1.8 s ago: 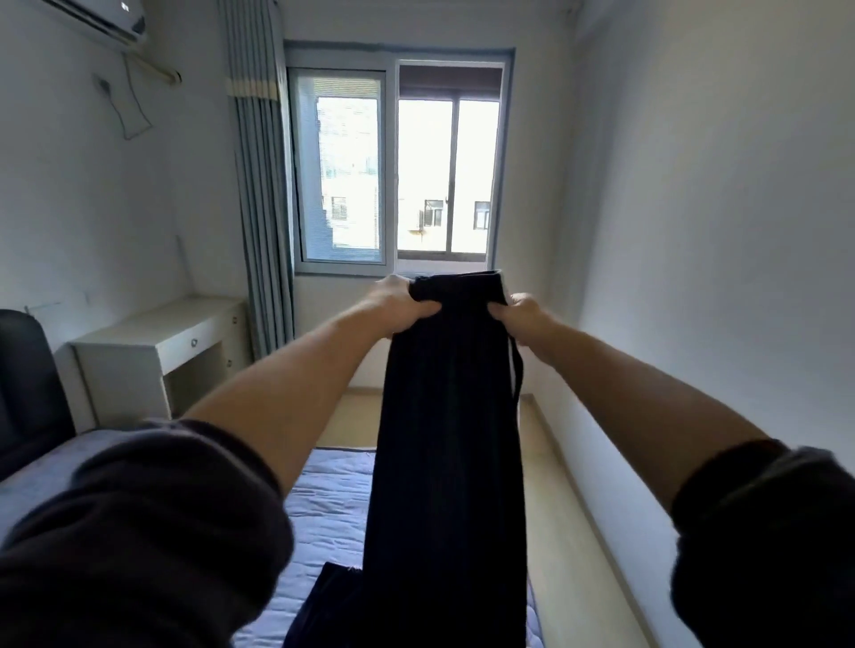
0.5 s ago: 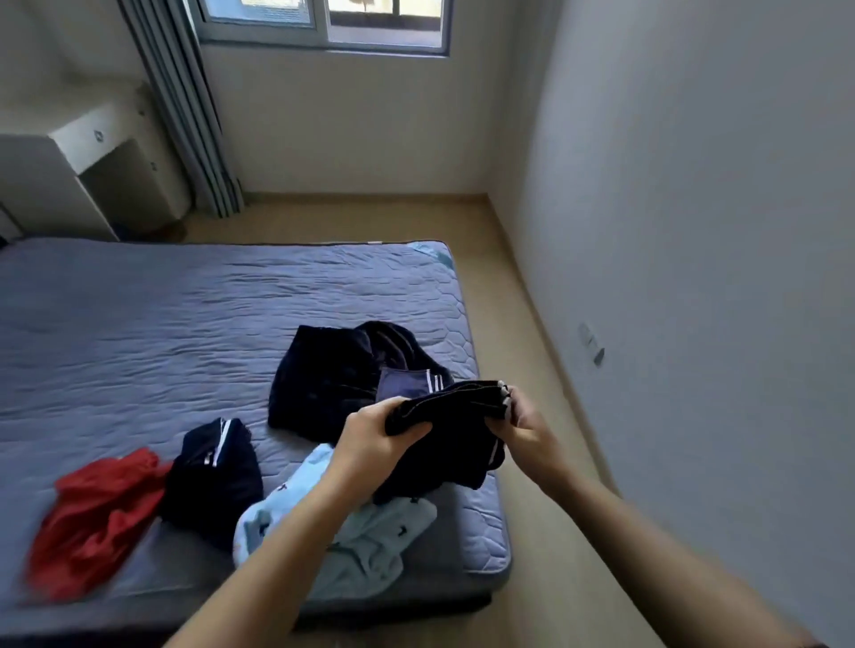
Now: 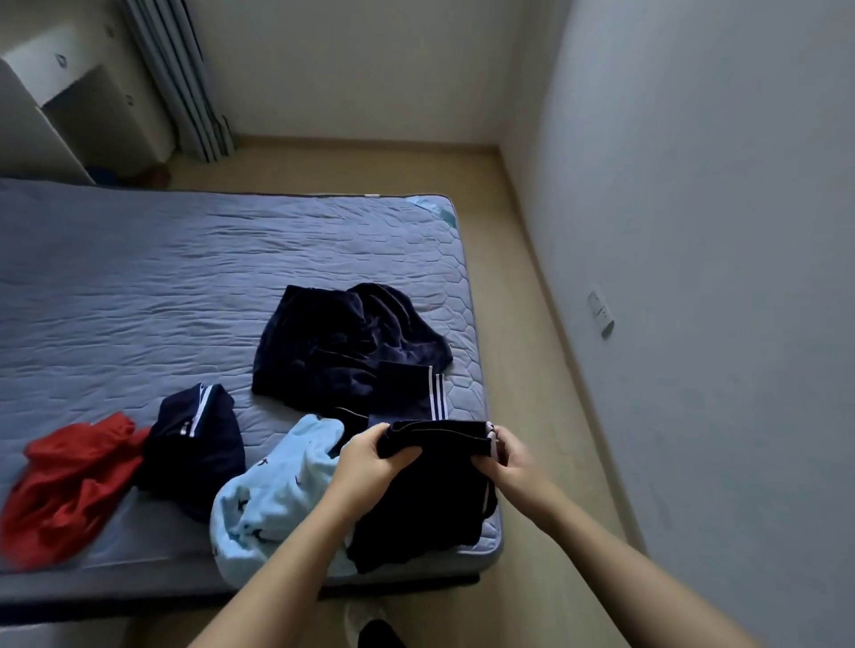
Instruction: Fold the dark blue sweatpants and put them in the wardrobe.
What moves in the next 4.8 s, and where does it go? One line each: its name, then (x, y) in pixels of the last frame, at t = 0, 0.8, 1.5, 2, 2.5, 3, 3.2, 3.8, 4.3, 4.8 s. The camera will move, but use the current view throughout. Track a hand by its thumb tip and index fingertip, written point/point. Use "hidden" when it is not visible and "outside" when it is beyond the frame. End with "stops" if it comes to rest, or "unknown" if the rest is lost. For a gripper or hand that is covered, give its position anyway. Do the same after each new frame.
navy satin pants with white side stripes: (427, 492) (409, 426) (416, 419) (419, 377) (442, 274) (443, 318) (443, 335) (455, 331) (440, 384) (440, 416)
left hand: (418, 450)/(415, 443) (394, 379)/(386, 376) (404, 381)/(403, 384) (415, 340)/(412, 331) (412, 278)/(421, 264) (424, 290)/(424, 281) (423, 291)/(423, 279) (433, 338)/(434, 333) (428, 327)/(426, 325) (414, 400)/(419, 393)
right hand: (469, 452)/(466, 438) (419, 382)/(423, 385) (427, 386)/(432, 386) (439, 351)/(442, 342) (463, 279)/(463, 269) (466, 290)/(459, 279) (463, 293)/(460, 283) (476, 340)/(477, 331) (458, 332)/(459, 331) (469, 395)/(462, 385)

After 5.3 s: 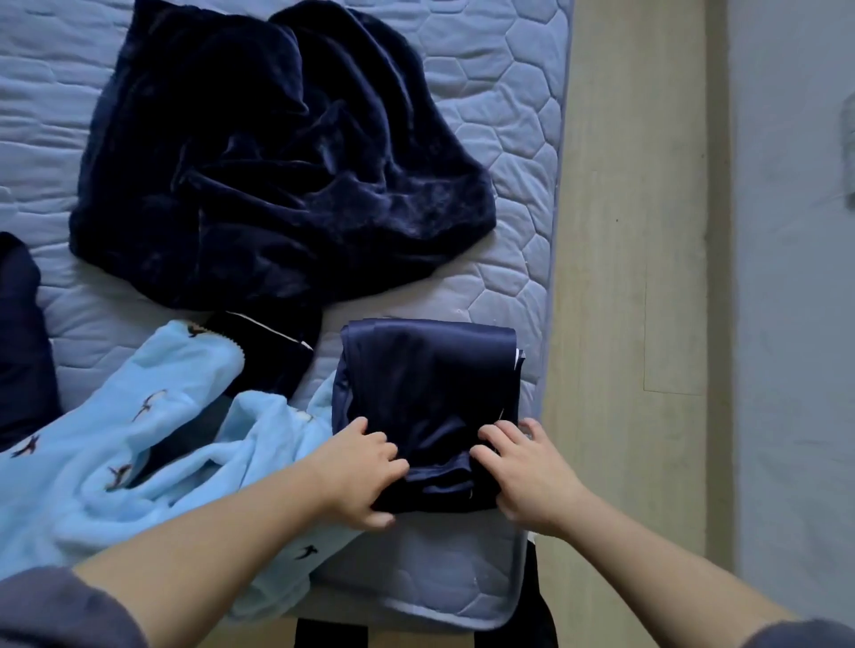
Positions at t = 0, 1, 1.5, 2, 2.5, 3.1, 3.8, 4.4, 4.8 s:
navy satin pants with white side stripes: (427, 412) (453, 458) hidden hidden hidden hidden hidden hidden hidden
left hand: (388, 505)/(383, 476) (358, 453)/(388, 294) unknown
right hand: (504, 492)/(485, 466) (511, 441)/(474, 387) unknown

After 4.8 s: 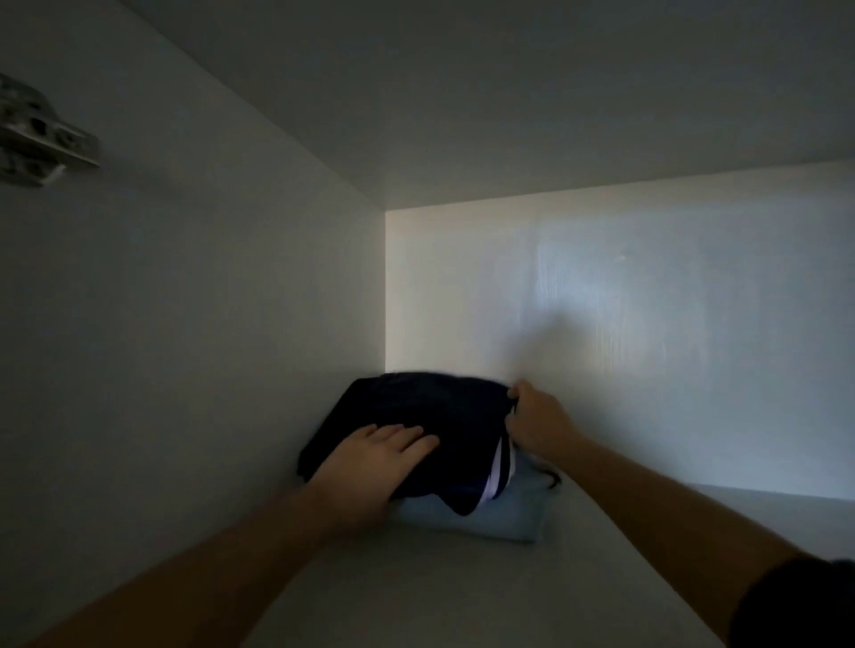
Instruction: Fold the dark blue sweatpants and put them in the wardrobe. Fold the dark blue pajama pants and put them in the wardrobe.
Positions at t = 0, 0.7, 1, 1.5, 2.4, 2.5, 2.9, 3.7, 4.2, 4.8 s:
navy satin pants with white side stripes: (421, 430) (436, 396) (438, 377) (440, 372) (438, 420) (439, 423) (437, 434) hidden hidden hidden
left hand: (405, 479)/(436, 430) (351, 387)/(359, 368) (347, 291)/(348, 273) (351, 454)/(372, 419) (418, 393)/(414, 367) (426, 390)/(422, 367) (427, 421)/(422, 403) unknown
right hand: (510, 409)/(509, 400) (479, 363)/(484, 370) (502, 305)/(498, 314) (473, 420)/(472, 396) (444, 393)/(451, 375) (434, 398)/(442, 372) (434, 424)/(441, 400) unknown

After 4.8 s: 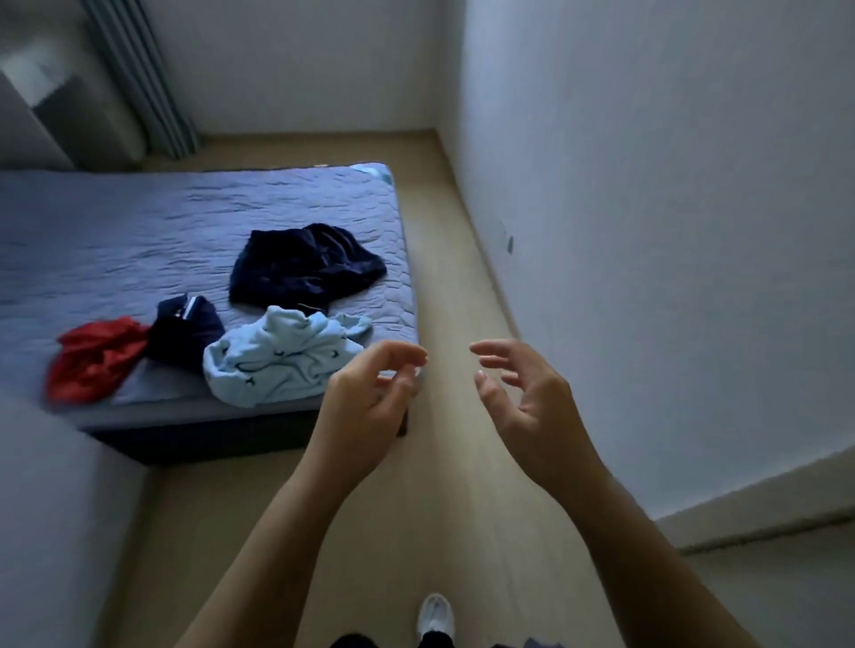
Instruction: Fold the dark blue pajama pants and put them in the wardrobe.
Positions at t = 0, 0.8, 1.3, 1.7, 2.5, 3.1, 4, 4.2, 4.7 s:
dark navy sweatpants with elastic waistband: (184, 331) (184, 331) (184, 331) (184, 331) (214, 262) (329, 295) stops
light blue penguin-print fleece garment: (283, 355) (283, 355) (283, 355) (283, 355) (283, 355) (286, 356) (193, 320) (109, 290) (115, 332)
left hand: (409, 364)/(429, 358) (273, 229)/(284, 228) (210, 271)/(218, 259) (165, 343)/(172, 334) (207, 286)/(195, 280) (287, 344)/(272, 334) (188, 282)/(175, 283) (132, 271)/(115, 270) (239, 304)/(235, 292)
right hand: (476, 373)/(467, 347) (321, 240)/(312, 233) (262, 240)/(254, 242) (217, 312)/(211, 316) (231, 273)/(230, 255) (341, 302)/(341, 288) (193, 283)/(181, 291) (137, 266)/(129, 275) (291, 295)/(295, 278)

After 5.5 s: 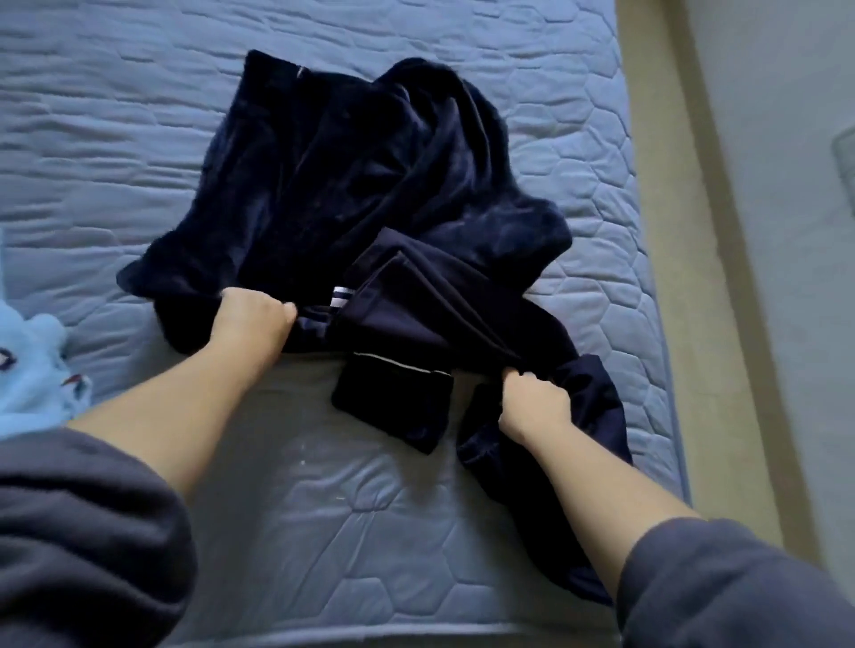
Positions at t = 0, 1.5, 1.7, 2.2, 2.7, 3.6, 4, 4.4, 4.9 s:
dark navy sweatpants with elastic waistband: (534, 408) (512, 456) (579, 484) hidden hidden hidden hidden hidden hidden
left hand: (276, 312)/(286, 306) (330, 446)/(337, 398) (474, 503)/(466, 446) unknown
right hand: (511, 404)/(511, 375) (537, 464)/(508, 405) (635, 467)/(608, 458) unknown

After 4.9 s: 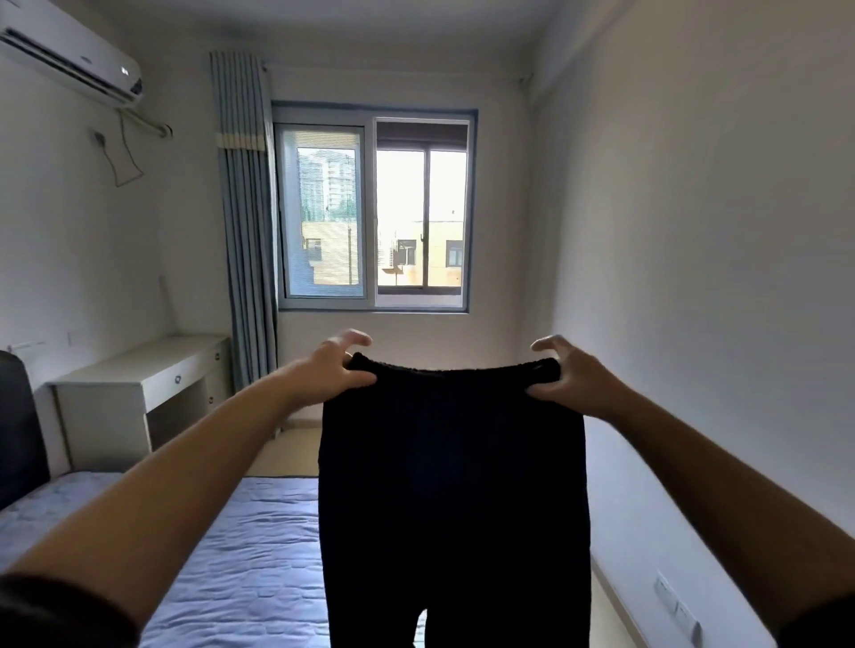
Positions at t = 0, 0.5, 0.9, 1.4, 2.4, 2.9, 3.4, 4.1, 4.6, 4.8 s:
dark navy sweatpants with elastic waistband: (454, 501) (441, 533) (446, 568) (422, 622) (431, 628) (429, 608) (448, 584) (409, 587) (405, 592) (405, 604)
left hand: (376, 380)/(376, 356) (359, 432)/(367, 418) (348, 498)/(368, 477) (350, 535)/(351, 515) (385, 543)/(386, 502) (364, 497)/(369, 488) (377, 488)/(390, 486) (364, 548)/(374, 517) (347, 514)/(356, 504) (343, 515)/(345, 505)
right hand: (526, 392)/(531, 367) (522, 427)/(518, 420) (499, 430)/(487, 425) (525, 515)/(503, 512) (521, 534)/(509, 508) (524, 490)/(528, 495) (485, 481)/(467, 468) (425, 488)/(416, 475) (443, 510)/(418, 490) (455, 526)/(436, 516)

